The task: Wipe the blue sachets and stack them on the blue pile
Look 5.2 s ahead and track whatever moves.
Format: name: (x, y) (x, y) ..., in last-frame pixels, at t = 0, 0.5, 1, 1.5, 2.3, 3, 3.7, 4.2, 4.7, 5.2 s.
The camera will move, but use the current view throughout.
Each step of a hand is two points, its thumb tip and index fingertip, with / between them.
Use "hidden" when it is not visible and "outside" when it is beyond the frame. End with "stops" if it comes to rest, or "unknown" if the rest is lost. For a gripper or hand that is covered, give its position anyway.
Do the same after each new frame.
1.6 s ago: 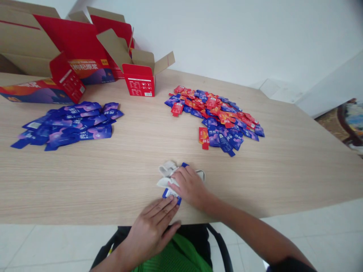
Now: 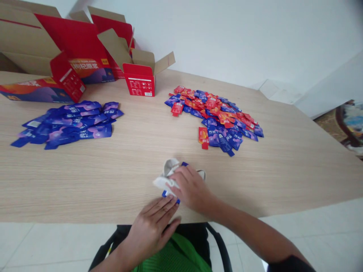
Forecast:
white cloth: (168, 176) (194, 152) (201, 154) (200, 155) (184, 157) (185, 161) (170, 178) (168, 180) (181, 164) (203, 152)
blue sachet: (174, 190) (178, 183) (177, 185) (184, 175) (181, 178) (181, 182) (186, 171) (186, 172) (179, 184) (182, 180)
left hand: (177, 221)/(180, 210) (183, 210)/(182, 203) (186, 172)/(184, 163) (178, 190)/(184, 187) (176, 227)/(179, 200) (175, 223)/(177, 203) (176, 224)/(177, 202) (176, 224)/(177, 202) (176, 224)/(178, 202) (180, 231)/(178, 202)
right hand: (170, 186)/(170, 181) (194, 150)/(194, 148) (205, 151)/(205, 149) (205, 151)/(205, 149) (182, 163)/(184, 161) (184, 166)/(184, 163) (169, 186)/(170, 181) (170, 186)/(172, 183) (181, 171)/(181, 168) (202, 152)/(203, 150)

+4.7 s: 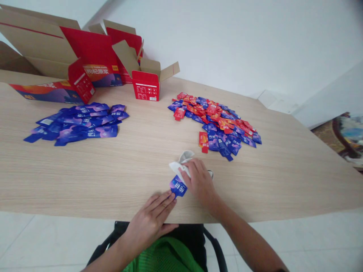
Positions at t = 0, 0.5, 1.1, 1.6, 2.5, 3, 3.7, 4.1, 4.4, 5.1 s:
white cloth: (182, 165) (203, 155) (206, 160) (207, 161) (205, 161) (196, 166) (188, 172) (188, 174) (194, 176) (217, 175)
blue sachet: (179, 185) (182, 181) (191, 172) (174, 154) (75, 117) hidden hidden hidden hidden hidden
blue sachet: hidden hidden hidden hidden hidden (212, 143) (212, 143) (214, 144) (212, 144) (196, 155)
left hand: (175, 224)/(177, 202) (179, 230)/(177, 202) (194, 187)/(186, 177) (160, 157)/(164, 157) (95, 125)/(92, 115) (164, 150)/(165, 145) (210, 141)/(210, 134) (224, 156)/(218, 138) (220, 153)/(218, 145) (188, 167)/(199, 161)
right hand: (182, 171)/(182, 169) (202, 155)/(203, 153) (210, 157)/(212, 154) (212, 156)/(213, 155) (208, 157)/(209, 156) (197, 163)/(196, 162) (189, 171)/(189, 170) (189, 172)/(189, 170) (193, 175)/(192, 172) (223, 168)/(222, 172)

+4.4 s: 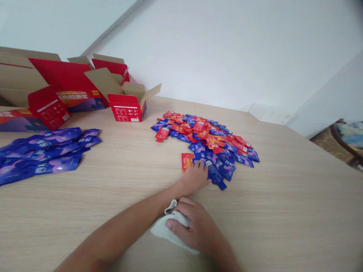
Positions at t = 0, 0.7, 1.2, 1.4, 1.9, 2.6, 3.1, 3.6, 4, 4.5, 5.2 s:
white cloth: (170, 226) (198, 226) (189, 213) (191, 207) (121, 257) (137, 217) (133, 223) (127, 234) (108, 267) (118, 251) (112, 258)
blue sachet: (202, 168) (175, 190) (139, 242) (139, 243) (144, 226) (131, 260) (131, 263) (130, 265) (142, 229) (134, 251) (143, 227)
left hand: (211, 180)/(209, 168) (163, 210)/(178, 199) outside/(139, 264) outside outside outside outside outside outside outside outside
right hand: (169, 224)/(169, 219) (205, 217)/(206, 219) (192, 200)/(194, 203) (195, 195)/(197, 198) outside/(122, 266) (133, 230)/(140, 221) (128, 239)/(136, 229) (123, 254)/(131, 241) outside (114, 269)/(121, 254) outside/(118, 261)

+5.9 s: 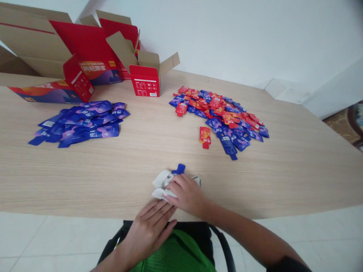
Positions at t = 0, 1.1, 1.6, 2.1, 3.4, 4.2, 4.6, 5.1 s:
white cloth: (164, 186) (203, 161) (205, 161) (185, 159) (196, 151) (199, 152) (204, 155) (203, 158)
blue sachet: (177, 174) (183, 172) (185, 183) (184, 184) (184, 184) (185, 183) (188, 176) (109, 116)
left hand: (175, 220)/(179, 210) (188, 175)/(189, 175) (174, 219)/(180, 202) (176, 220)/(183, 208) (177, 221)/(182, 207) (188, 209)/(186, 193) (186, 186)/(188, 179) (101, 127)/(112, 113)
right hand: (164, 197)/(168, 191) (207, 156)/(206, 154) (208, 155)/(207, 153) (184, 165)/(186, 162) (193, 153)/(194, 152) (203, 149)/(204, 147) (209, 151)/(209, 150) (208, 151)/(209, 152)

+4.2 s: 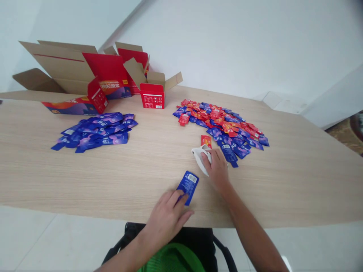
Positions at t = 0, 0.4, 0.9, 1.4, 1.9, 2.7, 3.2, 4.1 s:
white cloth: (200, 158) (205, 161) (204, 164) (203, 164) (204, 166) (203, 167) (202, 167) (198, 168)
blue sachet: (187, 187) (190, 182) (120, 125) (95, 128) (94, 137) (87, 148) (78, 133) (107, 112)
left hand: (190, 213)/(189, 197) (189, 192)/(190, 184) (115, 134)/(124, 123) (101, 137)/(98, 128) (99, 143)/(98, 137) (93, 158)/(89, 150) (75, 142)/(82, 133) (112, 117)/(109, 112)
right hand: (204, 155)/(204, 154) (209, 157)/(209, 157) (208, 157)/(210, 158) (206, 158)/(208, 159) (207, 159)/(208, 160) (205, 160)/(206, 160) (202, 162)/(203, 161) (198, 165)/(198, 163)

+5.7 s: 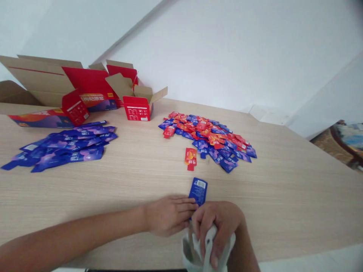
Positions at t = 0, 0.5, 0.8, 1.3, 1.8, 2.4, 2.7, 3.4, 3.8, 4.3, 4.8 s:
white cloth: (205, 249) (189, 198) (180, 191) (178, 182) (181, 184) (176, 191) (163, 203) (169, 194) (197, 195) (199, 199) (188, 201)
blue sachet: (197, 194) (164, 221) (163, 223) (163, 223) (163, 223) (163, 223) (157, 230) (160, 226) (166, 221) (167, 214) (161, 222)
left hand: (188, 228)/(199, 216) outside/(155, 250) outside/(150, 258) (132, 271)/(149, 259) (130, 271)/(149, 258) outside/(151, 258) outside/(151, 257) outside/(151, 258) (166, 252)/(167, 220) (155, 226)/(165, 204) outside/(150, 255)
right hand: (215, 264)/(202, 237) (186, 190)/(190, 192) (179, 186)/(180, 186) (175, 188)/(175, 186) (179, 188)/(180, 186) (174, 196)/(175, 193) (159, 217)/(162, 212) (168, 202)/(170, 199) (200, 192)/(202, 188) (201, 197)/(203, 195) (190, 195)/(190, 191)

